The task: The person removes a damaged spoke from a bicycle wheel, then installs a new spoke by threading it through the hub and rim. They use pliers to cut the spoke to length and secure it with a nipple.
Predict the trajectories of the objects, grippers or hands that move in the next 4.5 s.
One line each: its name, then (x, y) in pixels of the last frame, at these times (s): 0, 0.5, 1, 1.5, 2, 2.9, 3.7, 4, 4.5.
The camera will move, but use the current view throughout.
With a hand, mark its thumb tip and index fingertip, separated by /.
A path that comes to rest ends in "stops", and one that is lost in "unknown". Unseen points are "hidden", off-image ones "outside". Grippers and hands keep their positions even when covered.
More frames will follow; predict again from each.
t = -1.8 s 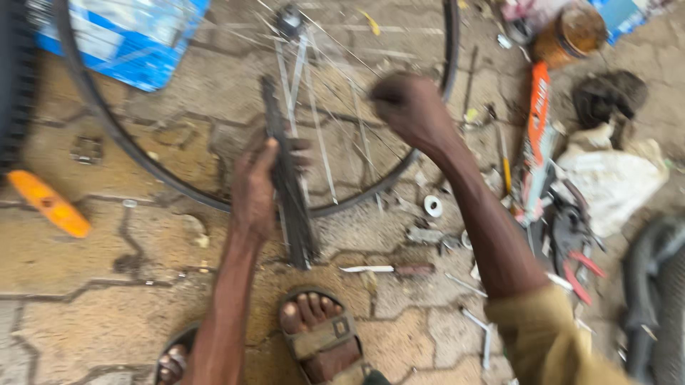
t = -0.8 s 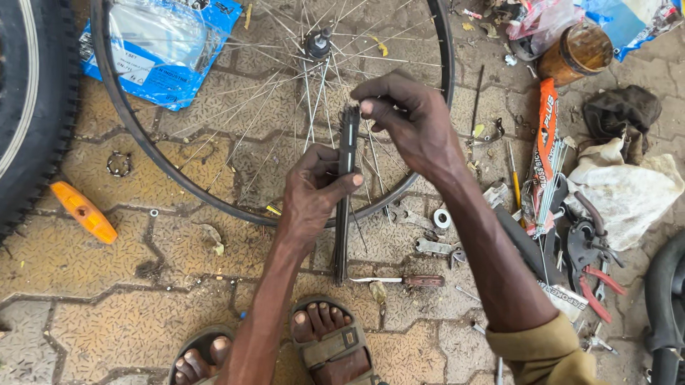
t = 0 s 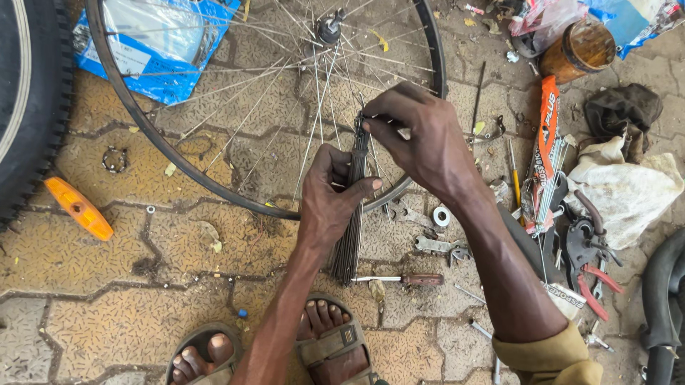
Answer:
bundle of black spokes: (354, 198) (351, 204) (321, 157) (301, 139) (155, 67) (277, 185) (291, 189) (290, 188) (275, 189)
single black spoke: hidden hidden (374, 154) (369, 191) hidden hidden (360, 125) (356, 120) (362, 119)
left hand: (384, 182)/(355, 168) (351, 162)/(369, 162) (292, 109)/(309, 104) (257, 89)/(273, 92) (81, 30)/(120, 31) (281, 135)/(261, 115) (298, 148)/(286, 129) (296, 141)/(284, 125) (259, 129)/(263, 128)
right hand: (371, 123)/(370, 119) (372, 127)/(369, 129) (389, 177)/(387, 178) (365, 238)/(367, 222) (514, 216)/(516, 212) (403, 132)/(396, 126) (374, 120)/(364, 118) (367, 118)/(361, 119) (369, 117)/(367, 118)

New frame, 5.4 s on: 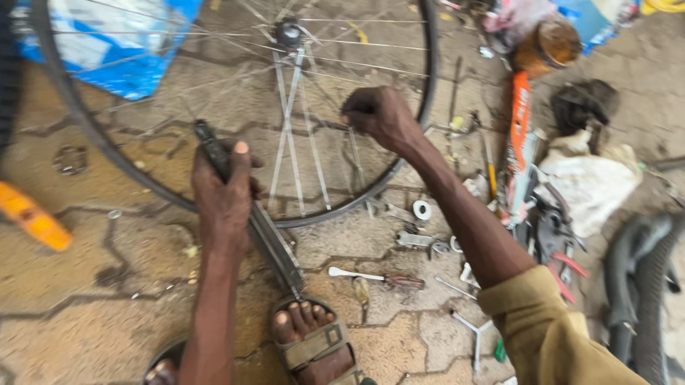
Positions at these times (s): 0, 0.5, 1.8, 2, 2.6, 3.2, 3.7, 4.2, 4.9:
bundle of black spokes: (250, 209) (258, 206) (279, 201) (279, 198) (291, 195) (273, 181) (268, 178) (274, 177) (284, 182)
single black spoke: (342, 112) (342, 117) (340, 115) (339, 115) (301, 123) (319, 171) (285, 196) hidden hidden
left hand: (245, 144)/(240, 149) (218, 146)/(242, 135) (286, 154)/(272, 134) (286, 152)/(271, 132) (302, 150)/(276, 139) (262, 137)/(234, 136) (261, 132)/(224, 131) (252, 131)/(244, 134) (258, 139)/(258, 134)
right hand: (348, 114)/(346, 114) (347, 115)/(344, 115) (344, 115)/(344, 116) (344, 113)/(345, 115) (308, 125)/(301, 122) (334, 206)/(331, 205) (333, 251)/(336, 246) (329, 229)/(331, 226) (289, 237)/(289, 234)

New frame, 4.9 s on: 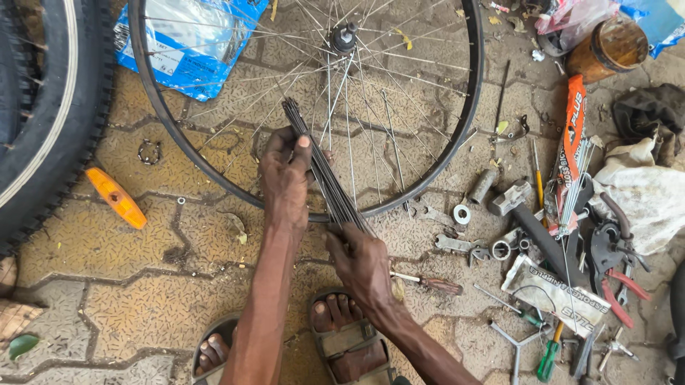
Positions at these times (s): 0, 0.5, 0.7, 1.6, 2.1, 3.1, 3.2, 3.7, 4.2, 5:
bundle of black spokes: (330, 182) (351, 181) (355, 170) (366, 175) (361, 173) (268, 255) stops
single black spoke: hidden (372, 156) (377, 152) (403, 202) (398, 171) (388, 106) (388, 105) (366, 129) (360, 131) (356, 136)
left hand: (309, 140)/(309, 135) (340, 145)/(347, 141) (349, 143)/(355, 136) (369, 140)/(355, 137) (362, 145)/(354, 141) (329, 248)/(313, 256) (338, 221)/(318, 232) (303, 167)/(296, 134) (347, 112)/(325, 99) (353, 108)/(332, 107)
right hand: (331, 235)/(331, 232) (342, 201)/(339, 200) (347, 196)/(345, 192) (383, 239)/(379, 239) (377, 224)/(371, 223) (398, 116)/(393, 107) (397, 115)/(392, 107) (374, 130)/(369, 125) (366, 138)/(362, 133) (360, 143)/(356, 136)

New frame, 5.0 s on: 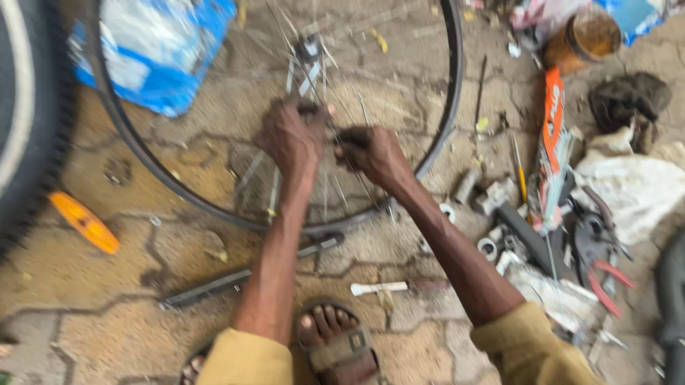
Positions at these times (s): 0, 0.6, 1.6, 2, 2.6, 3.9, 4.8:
bicycle wheel with black rim: (308, 51) (306, 48) (297, 43) (292, 53) (293, 48) (293, 47) outside
left hand: (332, 111)/(311, 111) (329, 103)/(313, 113) (298, 134)/(295, 134) (309, 119)/(303, 108) (341, 103)/(318, 112) (272, 50)/(279, 56) (411, 187)/(430, 139)
right hand: (341, 146)/(337, 139) (362, 132)/(353, 126) (450, 152)/(450, 148) (419, 164)/(426, 162) (404, 166)/(421, 163) (395, 165)/(427, 160) (472, 143)/(466, 138)

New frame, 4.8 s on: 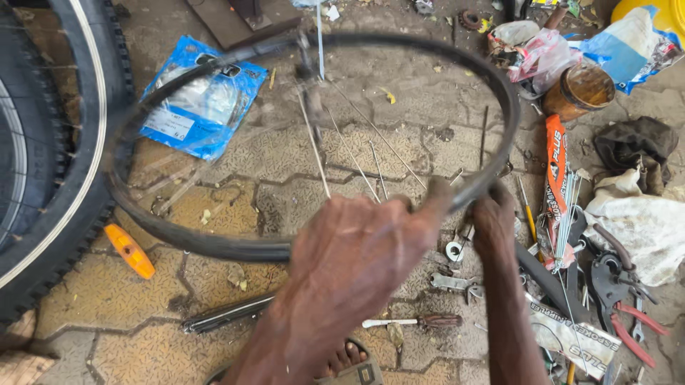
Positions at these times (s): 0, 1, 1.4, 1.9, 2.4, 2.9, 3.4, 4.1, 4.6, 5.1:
bicycle wheel with black rim: (307, 73) (339, 110) (337, 110) (338, 110) (334, 83) (327, 55) (226, 86) (330, 65) (322, 105) (330, 103)
single black spoke: hidden (366, 68) (347, 61) hidden hidden hidden hidden hidden hidden (406, 180)
left hand: (416, 229)/(432, 187) (400, 273)/(427, 249) (404, 271)/(428, 246) (409, 269)/(431, 247) (397, 233)/(433, 200) (388, 180)/(415, 167) (405, 66)/(402, 64) (426, 188)/(447, 157) (384, 253)/(394, 237) (407, 166)/(410, 142)
right hand: (481, 188)/(476, 183) (358, 92)/(360, 79) (342, 61)/(352, 66) (332, 58)/(343, 60) (547, 61)/(533, 67) (484, 134)/(464, 133) (385, 138)/(375, 141) (469, 189)/(472, 191) (465, 205)/(466, 209) (435, 232)/(423, 232)

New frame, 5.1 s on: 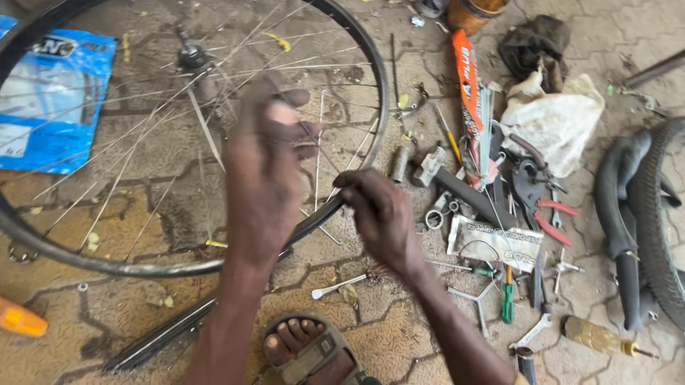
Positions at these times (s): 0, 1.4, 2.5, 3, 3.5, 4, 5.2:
single black spoke: (296, 134) (253, 210) (237, 184) (255, 156) (273, 160) (274, 170) hidden
red-handled pliers: (544, 213) (531, 222) (330, 173) (311, 213) (310, 218) (298, 246) (335, 227)
left hand: (289, 117)/(291, 87) (170, 91)/(182, 83) (232, 139)/(264, 136) (253, 157)/(276, 145) (259, 170)/(280, 154) (278, 193)/(281, 193) (331, 192)/(289, 192)
right hand: (354, 180)/(343, 183) (542, 232)/(544, 215) (358, 215)/(349, 178) (387, 221)/(337, 200) (381, 230)/(328, 220) (355, 263)/(318, 307) (324, 259)/(331, 252)

